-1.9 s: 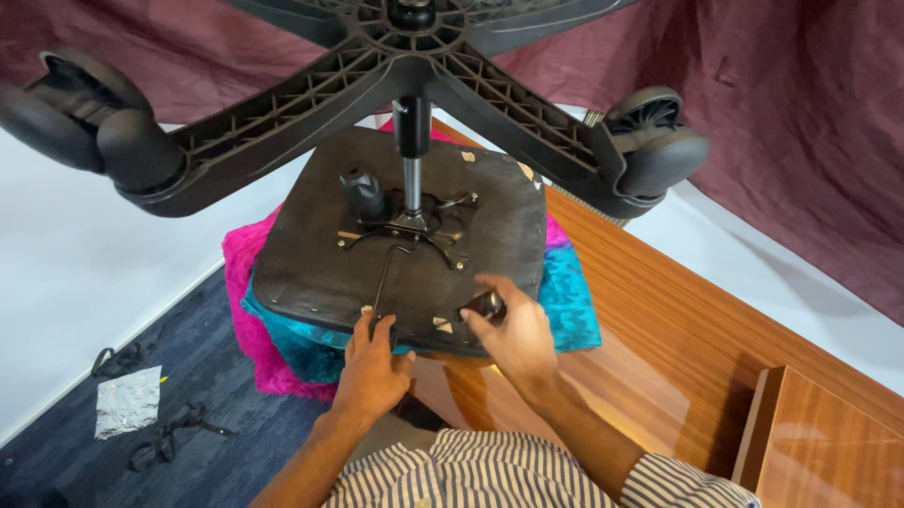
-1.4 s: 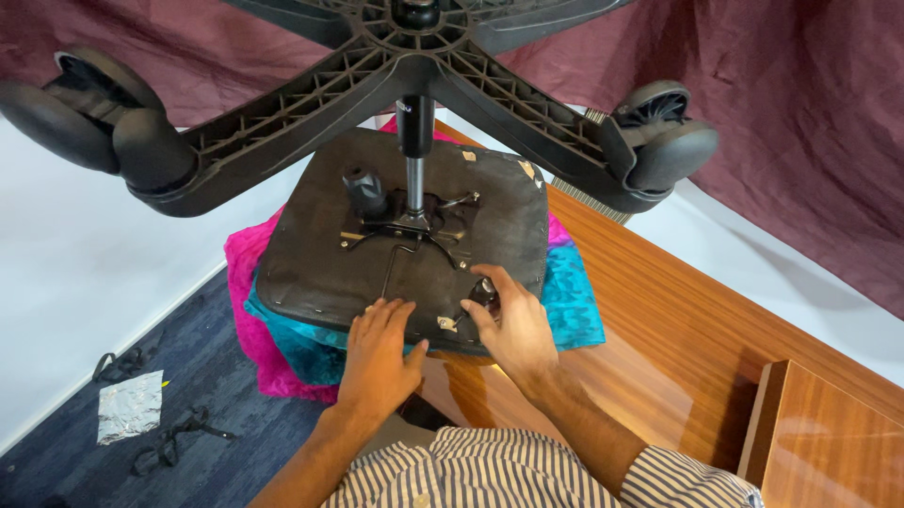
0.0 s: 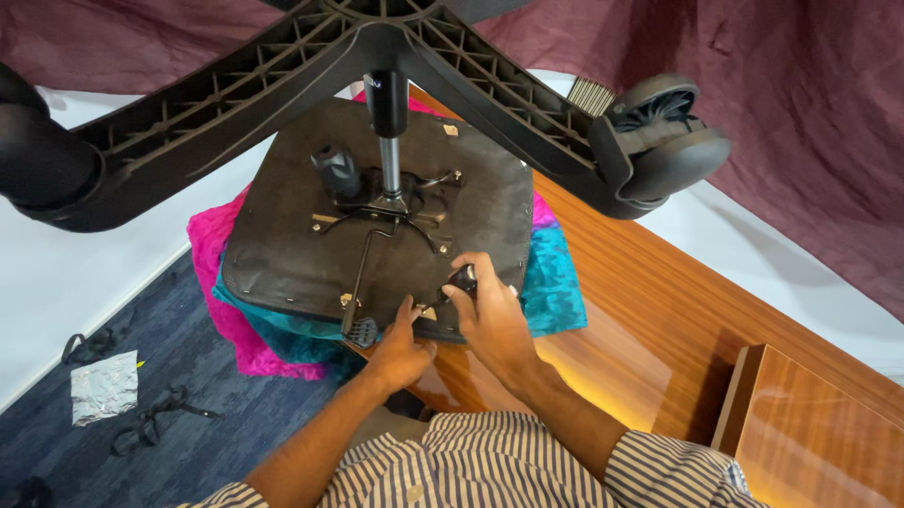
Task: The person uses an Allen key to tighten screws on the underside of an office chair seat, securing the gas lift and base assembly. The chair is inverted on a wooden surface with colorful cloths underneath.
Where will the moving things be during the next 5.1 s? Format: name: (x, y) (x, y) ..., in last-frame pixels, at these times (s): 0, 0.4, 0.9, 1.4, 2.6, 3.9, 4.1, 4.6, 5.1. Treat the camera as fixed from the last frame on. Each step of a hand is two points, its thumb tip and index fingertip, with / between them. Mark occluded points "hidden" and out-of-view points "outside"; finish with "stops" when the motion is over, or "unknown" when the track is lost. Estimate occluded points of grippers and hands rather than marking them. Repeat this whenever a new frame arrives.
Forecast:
screwdriver with dark red handle: (458, 282) (438, 286) (415, 290) (424, 271) (422, 272) (415, 257) (413, 272) (419, 266) (416, 284)
left hand: (433, 346)/(405, 295) (437, 343)/(408, 297) (444, 306)/(420, 267) (433, 295)/(424, 285) (438, 289)/(438, 257) (430, 268)/(418, 246) (437, 282)/(426, 272) (439, 284)/(432, 260) (442, 292)/(437, 280)
right hand: (447, 287)/(460, 264) (424, 274)/(422, 236) (429, 292)/(399, 265) (418, 263)/(432, 246) (419, 277)/(410, 255) (405, 264)/(404, 241) (399, 264)/(436, 251) (427, 269)/(430, 238) (400, 274)/(444, 268)

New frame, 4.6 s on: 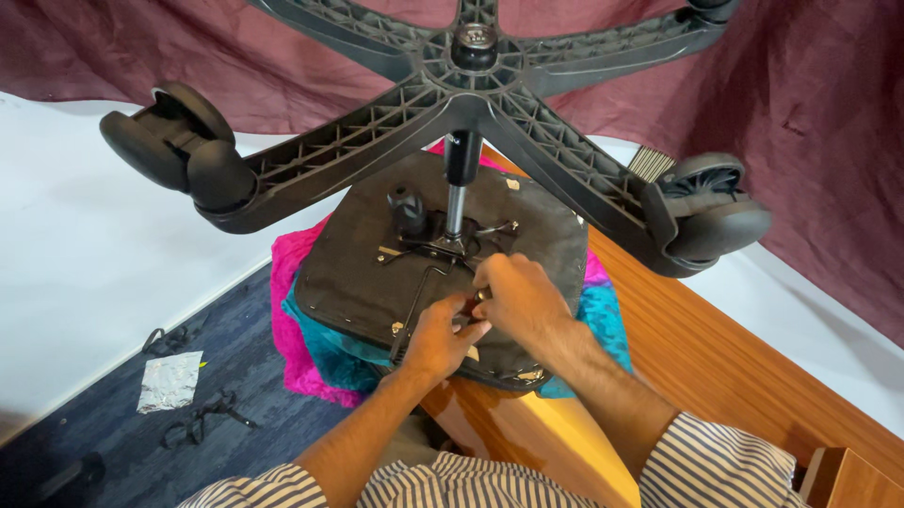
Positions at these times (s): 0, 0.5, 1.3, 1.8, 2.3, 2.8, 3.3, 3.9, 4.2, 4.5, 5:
screwdriver with dark red handle: (470, 306) (465, 323) (465, 339) (470, 334) (472, 327) (474, 320) (466, 329) (468, 325) (469, 323) (470, 321) (463, 320)
left hand: (486, 325)/(481, 302) (486, 334)/(483, 322) (469, 355)/(460, 359) (469, 357)/(465, 353) (486, 345)/(483, 334) (474, 336)/(464, 342) (471, 337)/(467, 338) (486, 335)/(469, 330) (483, 335)/(470, 332) (486, 332)/(489, 324) (473, 333)/(470, 323)
right hand: (479, 309)/(484, 282) (453, 312)/(493, 311) (463, 326)/(470, 341) (470, 326)/(482, 333) (464, 324)/(488, 338) (468, 309)/(482, 323) (466, 316)/(476, 326) (473, 335)/(474, 314) (460, 340)/(490, 329) (462, 292)/(483, 304) (460, 311)/(465, 307)

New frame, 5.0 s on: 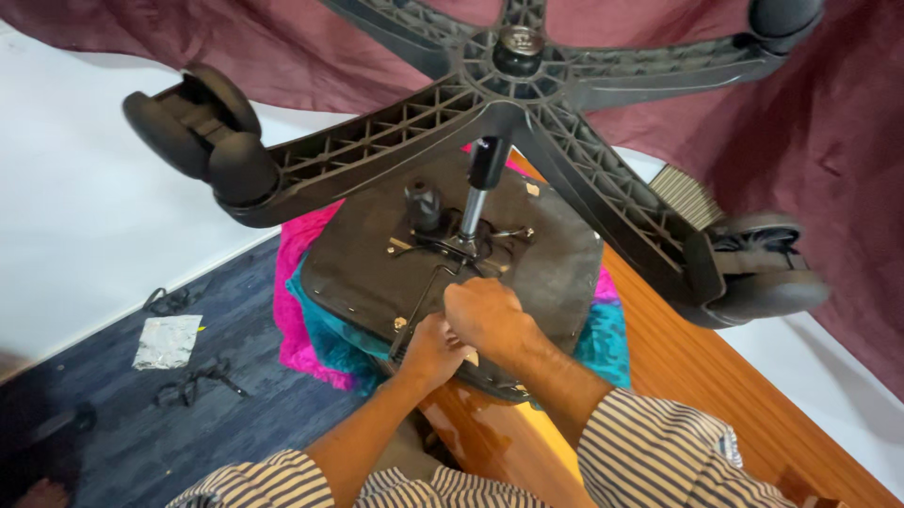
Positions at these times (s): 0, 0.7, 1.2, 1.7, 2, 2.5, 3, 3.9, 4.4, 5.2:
left hand: (473, 340)/(471, 330) (474, 341)/(472, 311) (476, 332)/(473, 303) (478, 335)/(469, 308) (483, 336)/(481, 310) (489, 340)/(479, 313) (490, 337)/(485, 306) (489, 336)/(481, 316) stops
right hand: (463, 317)/(469, 314) (461, 335)/(469, 314) (463, 331)/(463, 306) (465, 314)/(475, 298) (469, 333)/(470, 311) (481, 318)/(485, 312) (488, 322)/(464, 303) (479, 319)/(488, 311) (480, 321)/(465, 303) (491, 329)/(467, 310)

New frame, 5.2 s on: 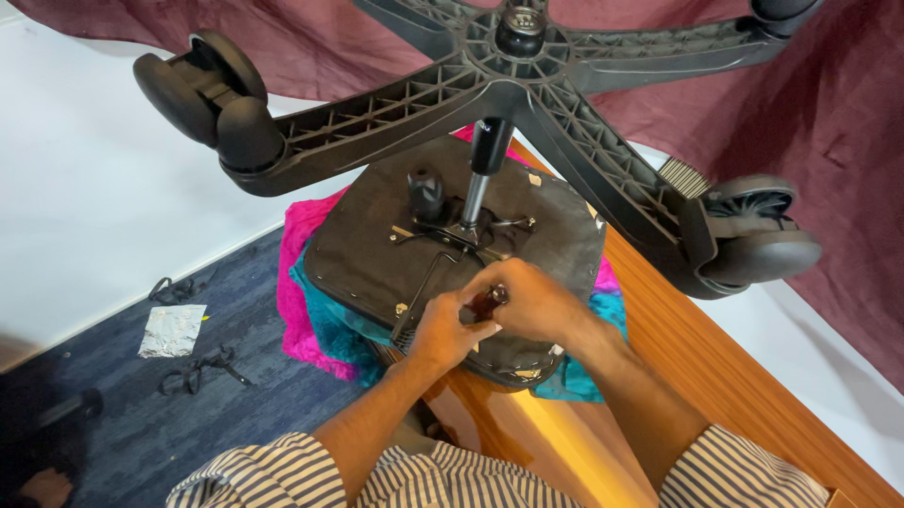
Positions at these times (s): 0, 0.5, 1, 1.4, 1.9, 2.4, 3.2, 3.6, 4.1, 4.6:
screwdriver with dark red handle: (483, 303) (480, 314) (476, 278) (430, 279) (423, 294) (413, 296) (396, 323) (400, 317) (393, 306) (400, 298)
left hand: (498, 325)/(489, 302) (502, 329)/(492, 308) (458, 308)/(448, 284) (407, 316)/(396, 295) (405, 326)/(393, 298) (409, 327)/(397, 303) (408, 322)/(407, 311) (414, 321)/(411, 305) (402, 309)/(408, 299) (415, 311)/(416, 287)
right hand: (494, 314)/(471, 295) (486, 320)/(479, 301) (484, 281)/(479, 267) (422, 281)/(426, 261) (415, 295)/(418, 279) (407, 296)/(408, 283) (400, 297)/(407, 291) (415, 304)/(415, 286) (396, 314)/(397, 284) (412, 286)/(428, 281)

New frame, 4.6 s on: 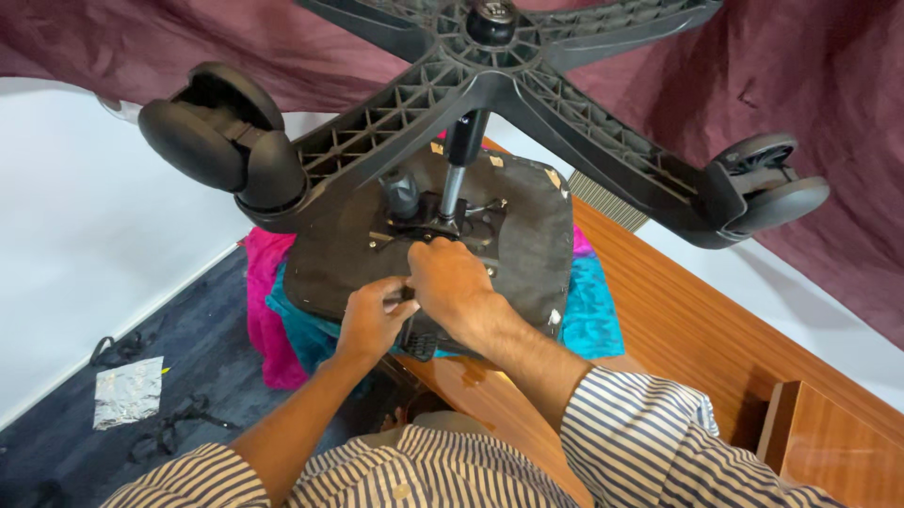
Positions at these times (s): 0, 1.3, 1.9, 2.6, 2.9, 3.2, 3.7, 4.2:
right hand: (412, 279)/(427, 271) (387, 296)/(394, 281) (383, 291)/(386, 270) (398, 276)/(395, 265) (391, 274)/(401, 262) (388, 270)/(404, 254) (398, 272)/(409, 266) (401, 282)/(402, 274)

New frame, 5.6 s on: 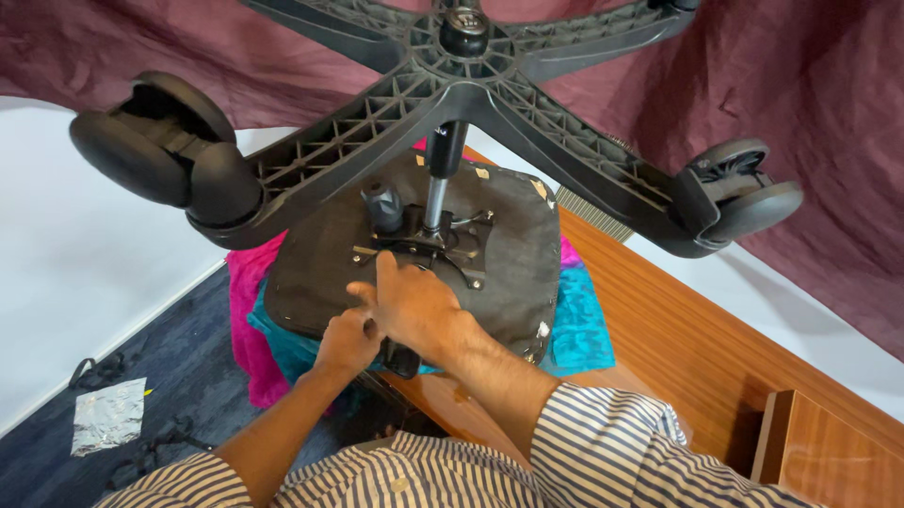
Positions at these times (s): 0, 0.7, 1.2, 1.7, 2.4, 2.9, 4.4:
screwdriver with dark red handle: (373, 326) (373, 323) (381, 312) (376, 304) (392, 283) stops
left hand: (380, 326)/(377, 315) (383, 332)/(378, 322) (391, 325)/(382, 320) (404, 309)/(394, 299) (411, 296)/(408, 275) (414, 295)/(407, 277) (419, 294)/(402, 274)
right hand: (359, 305)/(391, 285) (373, 332)/(376, 311) (384, 307)/(376, 292) (360, 277)/(401, 285) (396, 285)/(389, 269) (395, 279)/(390, 267) (394, 271)/(413, 265)

